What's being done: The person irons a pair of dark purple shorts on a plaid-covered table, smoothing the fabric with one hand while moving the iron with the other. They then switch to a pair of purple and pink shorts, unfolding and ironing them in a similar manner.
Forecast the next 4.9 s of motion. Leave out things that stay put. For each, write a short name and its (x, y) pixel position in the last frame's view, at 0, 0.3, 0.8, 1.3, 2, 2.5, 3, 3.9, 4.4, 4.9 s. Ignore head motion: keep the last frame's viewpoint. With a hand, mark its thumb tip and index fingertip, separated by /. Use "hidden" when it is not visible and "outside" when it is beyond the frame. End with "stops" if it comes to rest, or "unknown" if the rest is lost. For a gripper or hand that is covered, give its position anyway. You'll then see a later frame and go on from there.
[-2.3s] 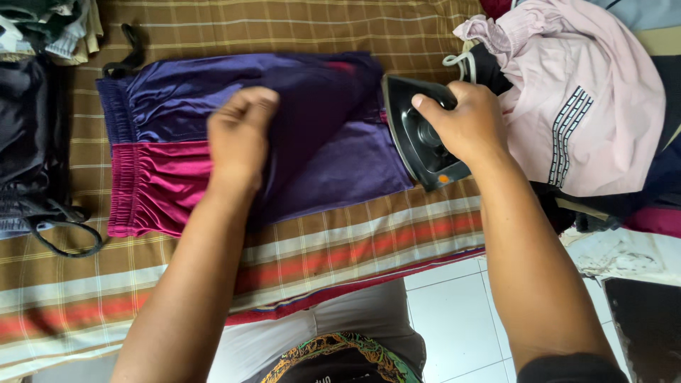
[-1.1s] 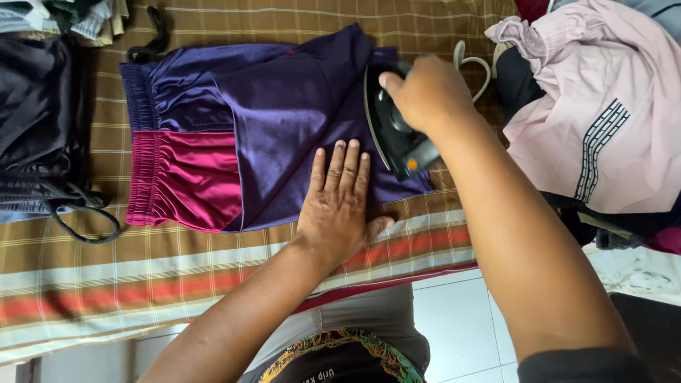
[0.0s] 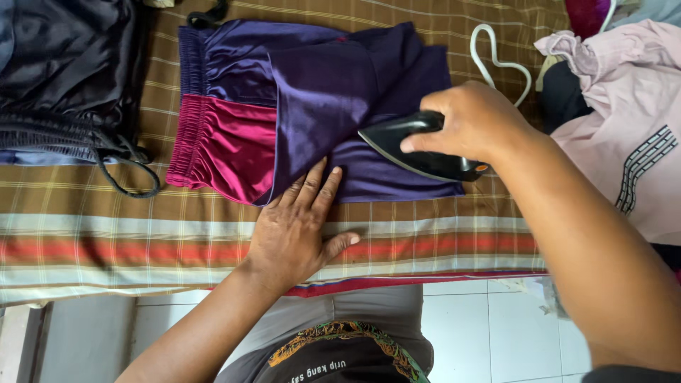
black clothes iron with white cord: (421, 146) (412, 137) (402, 153) (379, 155) (372, 171) (314, 182) (286, 181) (298, 173) (398, 174) (426, 131)
left hand: (360, 238)/(338, 168) (350, 244)/(334, 178) (348, 243)/(327, 174) (346, 243)/(323, 176) (314, 252)/(281, 196) (269, 232)/(251, 183) (162, 204)/(194, 195) (257, 222)/(247, 191) (393, 211)/(365, 143) (385, 214)/(374, 155)
right hand: (404, 148)/(437, 132) (393, 127)/(426, 118) (396, 160)/(427, 141) (366, 165)/(399, 147) (367, 185)/(401, 166) (307, 197)/(339, 176) (276, 194)/(310, 175) (262, 185)/(262, 171) (375, 161)/(409, 158) (408, 100)/(448, 94)

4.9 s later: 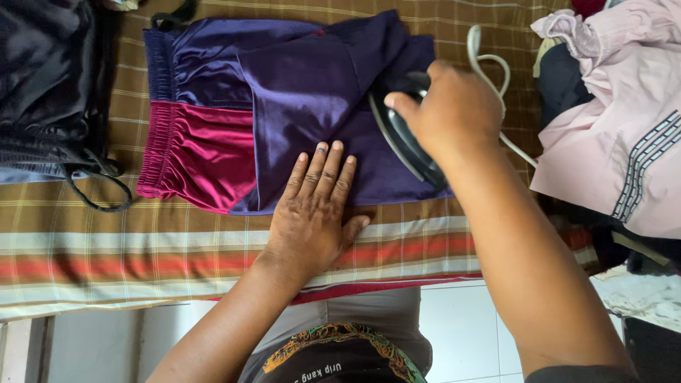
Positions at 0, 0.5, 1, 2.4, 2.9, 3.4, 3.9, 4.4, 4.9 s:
black clothes iron with white cord: (410, 128) (425, 87) (426, 95) (400, 108) (371, 89) (357, 87) (336, 68) (316, 66) (272, 46)
purple and pink satin shorts: (293, 115) (293, 115) (298, 114) (301, 123) (303, 128) (302, 133) (293, 127) (291, 135) (290, 135)
left hand: (368, 219)/(353, 157) (370, 219)/(354, 155) (304, 82)/(266, 14) (274, 101)/(264, 89) (351, 207)/(339, 202) (224, 46)/(205, 32) (190, 8)/(186, 7) (187, 20)/(187, 3) (181, 40)/(179, 6)
right hand: (388, 96)/(431, 87) (405, 41)/(451, 29) (411, 39)/(440, 60) (374, 90)/(396, 90) (351, 69)/(380, 68) (342, 75)/(361, 73) (305, 45)/(339, 23) (296, 59)/(319, 47) (244, 28)/(282, 27)

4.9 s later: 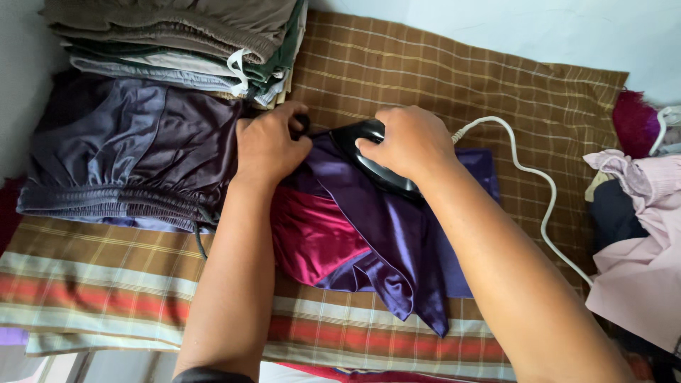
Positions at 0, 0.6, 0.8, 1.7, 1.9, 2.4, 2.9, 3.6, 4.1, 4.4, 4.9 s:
black clothes iron with white cord: (378, 157) (361, 151) (360, 152) (330, 136) (325, 131) (413, 160) (472, 171) (474, 217) (473, 191) (460, 176) (459, 179)
left hand: (302, 138)/(306, 114) (291, 141)/(299, 114) (293, 136)/(286, 114) (273, 119)/(275, 84) (310, 122)/(304, 65) (397, 166)/(371, 115) (398, 190)/(379, 150) (396, 187)/(376, 146) (395, 186)/(374, 143) (399, 188)/(401, 151) (398, 186)/(399, 147)
right hand: (360, 142)/(389, 144) (349, 145)/(374, 143) (350, 143)/(372, 143) (313, 139)/(331, 127) (327, 128)/(336, 127) (388, 155)/(403, 143) (462, 149)/(484, 151) (459, 191)/(486, 198) (459, 164)/(485, 169) (446, 153)/(471, 155) (452, 163)/(474, 167)

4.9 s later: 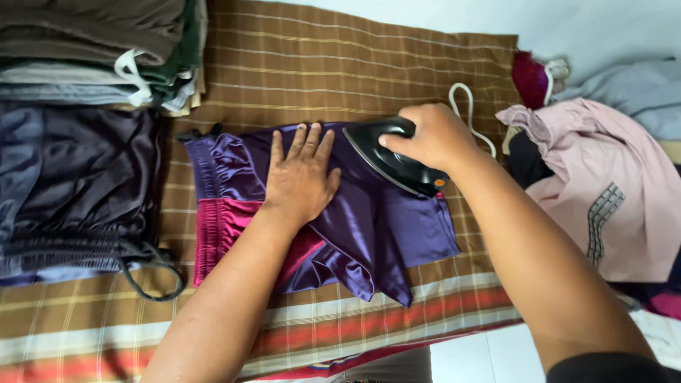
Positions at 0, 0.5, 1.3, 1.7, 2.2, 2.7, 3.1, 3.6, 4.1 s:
black clothes iron with white cord: (394, 155) (413, 141) (456, 176) (480, 147) stops
left hand: (339, 172)/(333, 133) (338, 172)/(330, 135) (338, 172)/(328, 136) (339, 165)/(332, 132) (325, 148)/(319, 126) (285, 150)/(288, 117) (272, 132)/(266, 112) (259, 144)/(251, 122) (247, 140)/(252, 127)
right hand: (385, 140)/(407, 141) (396, 114)/(416, 109) (450, 145)/(478, 141) (402, 159)/(423, 140) (399, 194)/(394, 168) (416, 115)/(409, 97) (374, 195)/(400, 155) (399, 145)/(399, 127) (413, 138)/(408, 129)

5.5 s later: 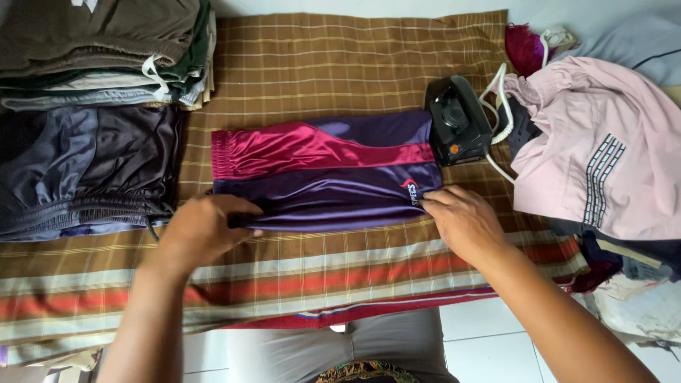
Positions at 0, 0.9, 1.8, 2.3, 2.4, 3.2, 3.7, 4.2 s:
black clothes iron with white cord: (458, 120) (458, 120) (458, 120) (455, 121) (460, 115) (419, 142) (420, 175) (414, 168)
left hand: (253, 233)/(258, 215) (222, 145)/(204, 131) (210, 136)/(202, 108) (319, 185)/(318, 144) (313, 185)/(325, 153) (280, 165)/(284, 130) (393, 211)/(381, 169) (393, 211)/(379, 169)
right hand: (434, 209)/(421, 206) (379, 152)/(390, 128) (405, 116)/(403, 93) (452, 91)/(468, 80) (461, 82)/(475, 69) (418, 119)/(424, 97) (422, 155)/(427, 133) (407, 143)/(424, 135)

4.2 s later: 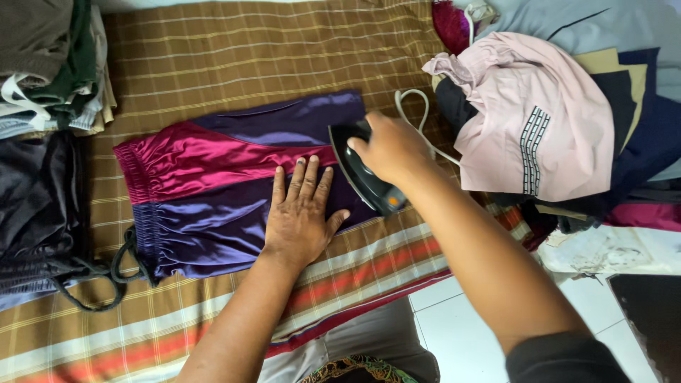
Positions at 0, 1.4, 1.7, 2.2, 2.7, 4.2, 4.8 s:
black clothes iron with white cord: (366, 167) (323, 187) (312, 193) (295, 214) (264, 213) (216, 249) (192, 252)
left hand: (351, 214)/(330, 170) (323, 223)/(270, 171) (272, 237)/(207, 200) (274, 240)/(207, 203) (268, 248)/(191, 212) (151, 280)/(131, 236) (159, 275)/(153, 273)
right hand: (355, 141)/(370, 129) (325, 176)/(314, 146) (319, 180)/(308, 155) (308, 206)/(292, 183) (269, 200)/(263, 175) (230, 234)/(212, 210) (216, 234)/(202, 208)

